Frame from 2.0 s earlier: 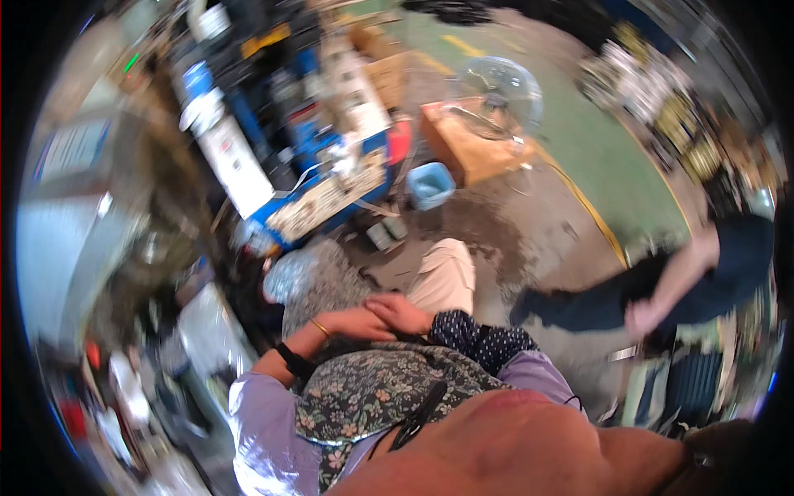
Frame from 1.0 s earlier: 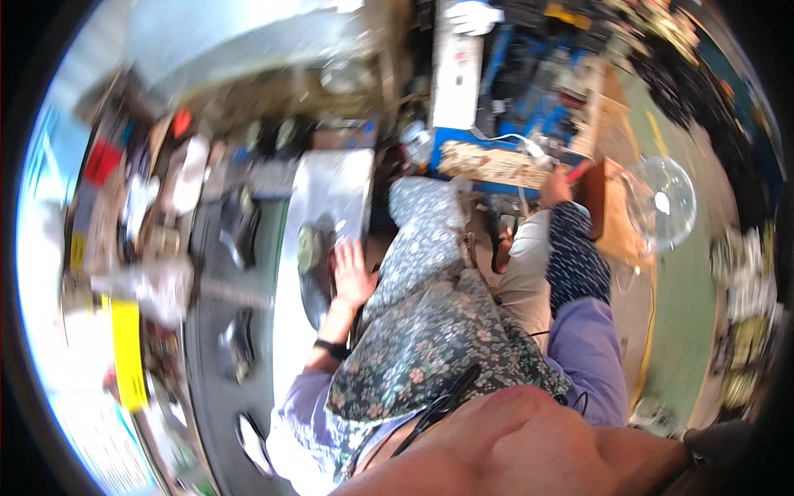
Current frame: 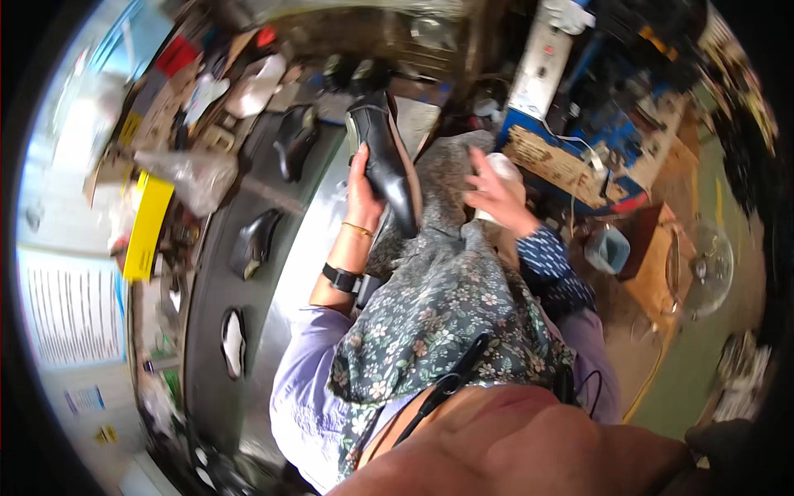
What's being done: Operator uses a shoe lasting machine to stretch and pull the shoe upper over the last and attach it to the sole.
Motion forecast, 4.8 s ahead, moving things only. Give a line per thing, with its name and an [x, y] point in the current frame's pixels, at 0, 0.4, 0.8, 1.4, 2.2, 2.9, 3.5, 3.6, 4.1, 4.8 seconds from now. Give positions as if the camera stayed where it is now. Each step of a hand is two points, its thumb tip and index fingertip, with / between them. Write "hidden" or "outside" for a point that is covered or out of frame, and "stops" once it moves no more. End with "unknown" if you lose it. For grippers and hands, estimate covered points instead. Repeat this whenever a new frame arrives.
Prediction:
black leather shoe on last: [385, 161] [614, 117] [676, 95] [681, 97] [680, 99] [691, 103] stops
left hand: [363, 150]/[376, 144] [453, 215]/[458, 206] [447, 229]/[449, 220] [451, 228]/[455, 219] [453, 227]/[458, 218] [477, 243]/[494, 239] [540, 322]/[542, 321] stops
right hand: [469, 198]/[475, 154] [602, 170]/[629, 136] [664, 121]/[678, 98] [664, 125]/[681, 104] [655, 115]/[672, 101] [614, 213]/[624, 197] outside [600, 453]/[603, 454] [538, 338]/[542, 335] [540, 341]/[547, 337]

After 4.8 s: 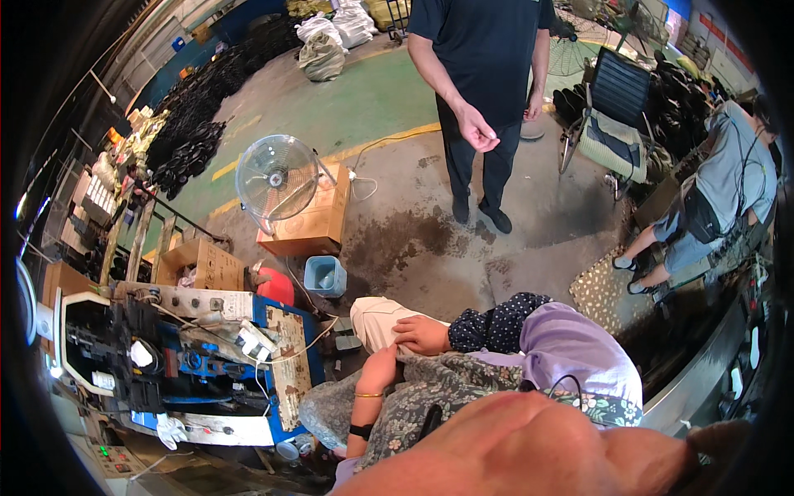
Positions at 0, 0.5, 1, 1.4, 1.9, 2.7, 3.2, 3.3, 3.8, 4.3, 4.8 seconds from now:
black leather shoe on last: [144, 356] [144, 356] [144, 356] [144, 356] [164, 373] [359, 491] outside stops
black leather shoe on last: outside outside outside outside outside outside outside outside outside outside [353, 493]
left hand: [393, 356]/[394, 348] [392, 361]/[394, 348] [397, 365]/[396, 357] [355, 441]/[340, 437] [363, 460]/[349, 460] outside outside outside outside [340, 489]/outside [349, 492]/outside
right hand: [407, 345]/[400, 342] [408, 346]/[399, 343] [408, 345]/[399, 342] [286, 379]/[273, 382] [197, 384]/[171, 372] [322, 478]/[332, 486] outside outside outside [351, 483]/[342, 481] [350, 469]/[362, 464]

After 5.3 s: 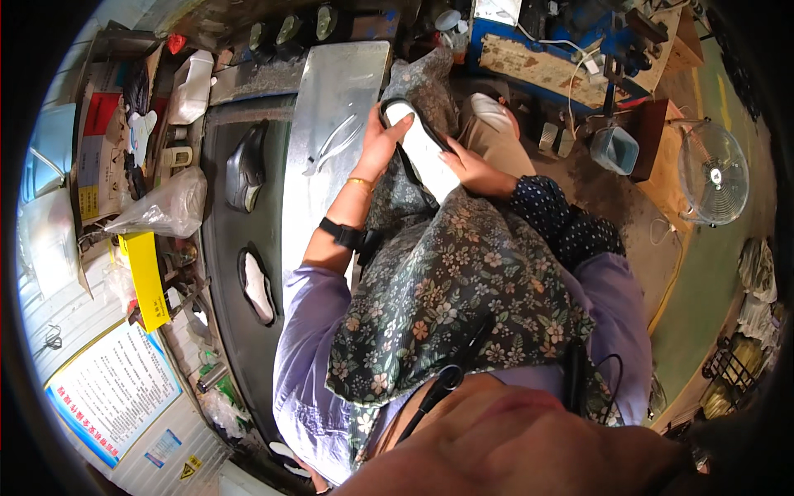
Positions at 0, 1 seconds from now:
black leather shoe on last: [419, 151] [384, 139]
left hand: [410, 115]/[395, 99] [348, 127]/[377, 116]
right hand: [440, 147]/[441, 132] [405, 122]/[397, 109]

